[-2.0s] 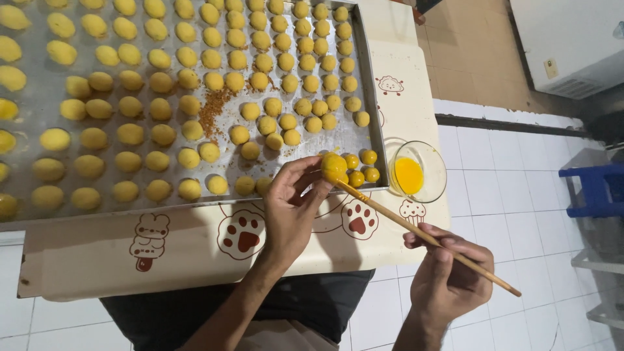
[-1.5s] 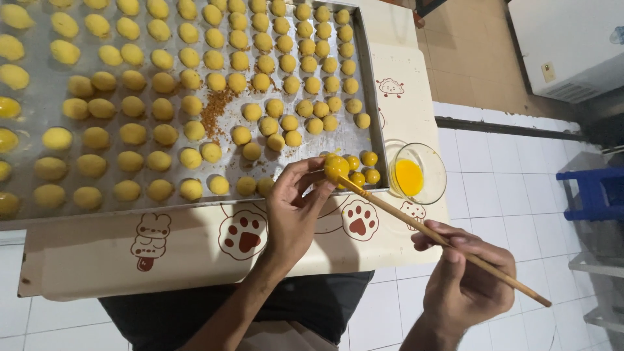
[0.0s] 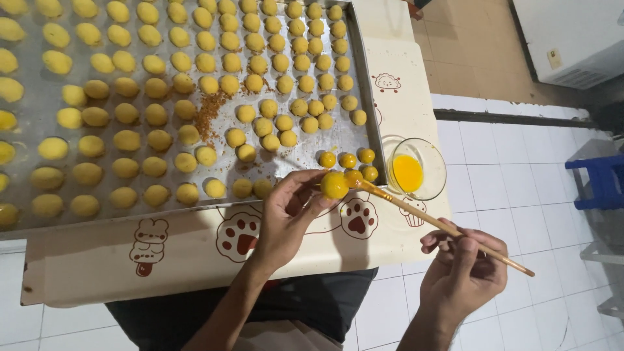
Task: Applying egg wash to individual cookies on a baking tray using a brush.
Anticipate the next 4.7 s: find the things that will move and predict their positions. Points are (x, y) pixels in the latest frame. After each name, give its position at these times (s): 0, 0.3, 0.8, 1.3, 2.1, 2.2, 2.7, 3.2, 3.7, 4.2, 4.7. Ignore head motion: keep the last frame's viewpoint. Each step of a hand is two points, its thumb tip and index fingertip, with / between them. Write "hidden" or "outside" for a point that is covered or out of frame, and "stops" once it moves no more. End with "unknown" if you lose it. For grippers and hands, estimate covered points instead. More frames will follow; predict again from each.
wooden pastry brush: (441, 225) (433, 224) (434, 225) (451, 217) (417, 176) (416, 176) (422, 175) (421, 169) (428, 167) (457, 184) (484, 218)
glazed round cookie: (334, 184) (330, 179) (331, 180) (341, 150) (363, 128) (365, 129) (366, 132) (358, 137) stops
left hand: (330, 200)/(327, 172) (324, 194)/(325, 170) (323, 194)/(326, 170) (328, 161)/(335, 148) (358, 135)/(355, 115) (360, 136)/(358, 115) (360, 145)/(363, 124) (351, 145)/(355, 130) (344, 145)/(352, 125) (341, 142)/(350, 125) (320, 123)/(336, 115)
right hand: (467, 234)/(464, 236) (460, 235)/(456, 234) (464, 238)/(458, 237) (470, 228)/(466, 228) (437, 183)/(432, 184) (437, 182)/(432, 184) (437, 179)/(436, 180) (432, 169)/(431, 169) (435, 168)/(436, 167) (468, 183)/(469, 184) (501, 222)/(496, 226)

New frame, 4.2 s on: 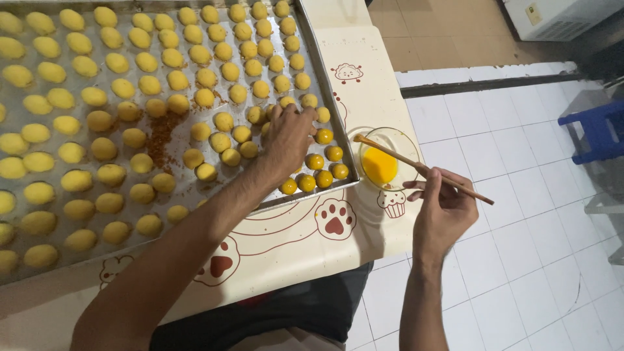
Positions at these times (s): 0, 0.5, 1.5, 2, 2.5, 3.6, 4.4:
wooden pastry brush: (423, 170) (458, 200) (430, 203) stops
left hand: (307, 141)/(313, 122) (280, 126)/(296, 115) (174, 102)/(178, 115) (228, 178)/(256, 145) (248, 187)/(241, 180) (246, 190)/(236, 191) (234, 208)/(243, 171)
right hand: (434, 168)/(436, 168) (474, 203)/(471, 207) (446, 210)/(444, 207) stops

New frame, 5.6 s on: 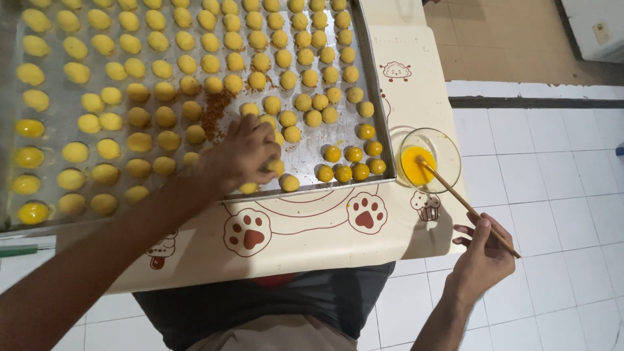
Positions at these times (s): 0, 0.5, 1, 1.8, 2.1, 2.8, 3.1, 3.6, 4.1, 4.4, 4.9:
round yellow dough ball: (276, 167) (335, 130) (332, 136) stops
round yellow dough ball: (249, 186) (249, 186) (249, 186) (280, 161) (313, 151) stops
round yellow dough ball: (289, 182) (289, 182) (289, 182) (289, 182) (289, 182) (300, 182) stops
left hand: (275, 179)/(270, 162) (333, 139)/(332, 122) (286, 155)/(293, 138) (279, 172)/(281, 152) (307, 157)/(308, 134) (292, 190)/(307, 172) (258, 181)/(300, 172) (242, 183)/(266, 158) (261, 170)/(267, 154) (274, 166)/(297, 144) (237, 183)/(268, 173)

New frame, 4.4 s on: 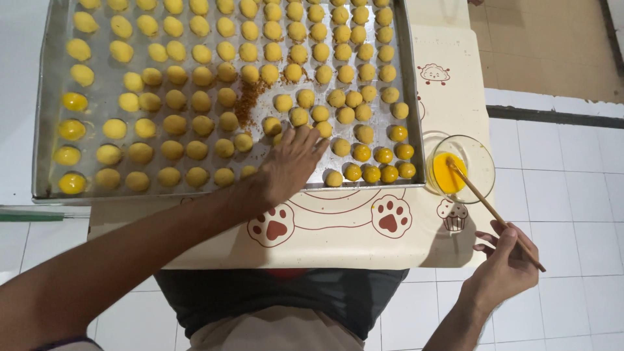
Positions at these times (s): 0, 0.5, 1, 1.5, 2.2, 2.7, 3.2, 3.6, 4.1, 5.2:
round yellow dough ball: (281, 143) (281, 143) (281, 143) (281, 143) (326, 160) stops
left hand: (301, 158)/(326, 139) (265, 172)/(297, 165) (255, 137)/(264, 137) (279, 147)/(274, 131) (281, 163)/(318, 156) (272, 164)/(288, 140) (278, 156)/(288, 136) (271, 174)/(273, 171) (242, 106)/(240, 100) (287, 190)/(284, 129)
right hand: (512, 228)/(507, 224) (512, 228)/(508, 225) (512, 227)/(507, 224) (511, 228)/(506, 226) (512, 227)/(507, 224) (511, 228)/(507, 226) (511, 228)/(506, 225) (511, 228)/(506, 226) (510, 228)/(505, 225) (395, 281)/(405, 283)

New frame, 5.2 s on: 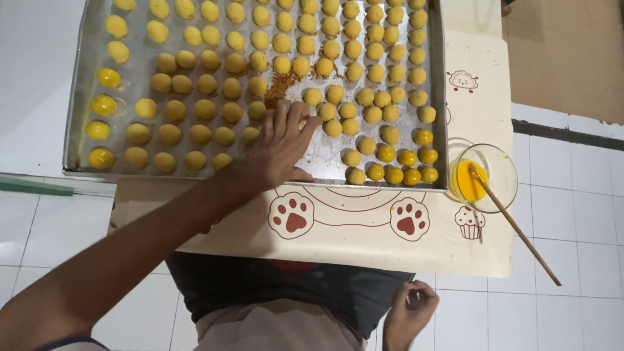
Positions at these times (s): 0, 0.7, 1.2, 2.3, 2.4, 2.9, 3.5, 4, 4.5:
round yellow dough ball: (298, 118) (298, 118) (296, 121) (329, 159) stops
left hand: (309, 184)/(314, 123) (306, 148)/(295, 96) (296, 131)/(297, 111) (279, 149)/(288, 131) (276, 129)/(281, 122) (267, 127)/(287, 106) (268, 138)/(290, 145) (275, 126)/(294, 123) (255, 118)/(266, 126)
right hand: (406, 284)/(416, 287) (379, 275)/(387, 276) (378, 272)/(387, 275) stops

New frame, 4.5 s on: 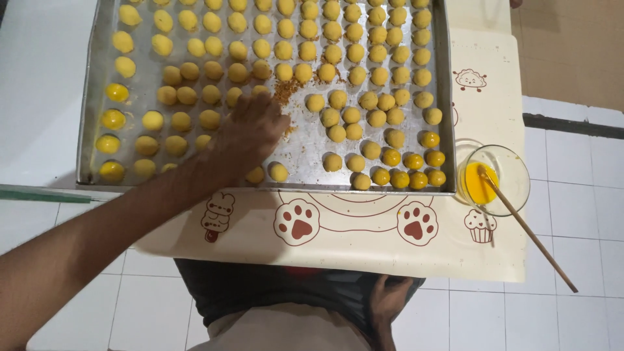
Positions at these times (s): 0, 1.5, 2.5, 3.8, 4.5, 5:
left hand: (258, 124)/(270, 131) (299, 126)/(291, 98) (291, 168)/(287, 115) (297, 122)/(281, 70) (288, 104)/(270, 69) (284, 90)/(280, 70)

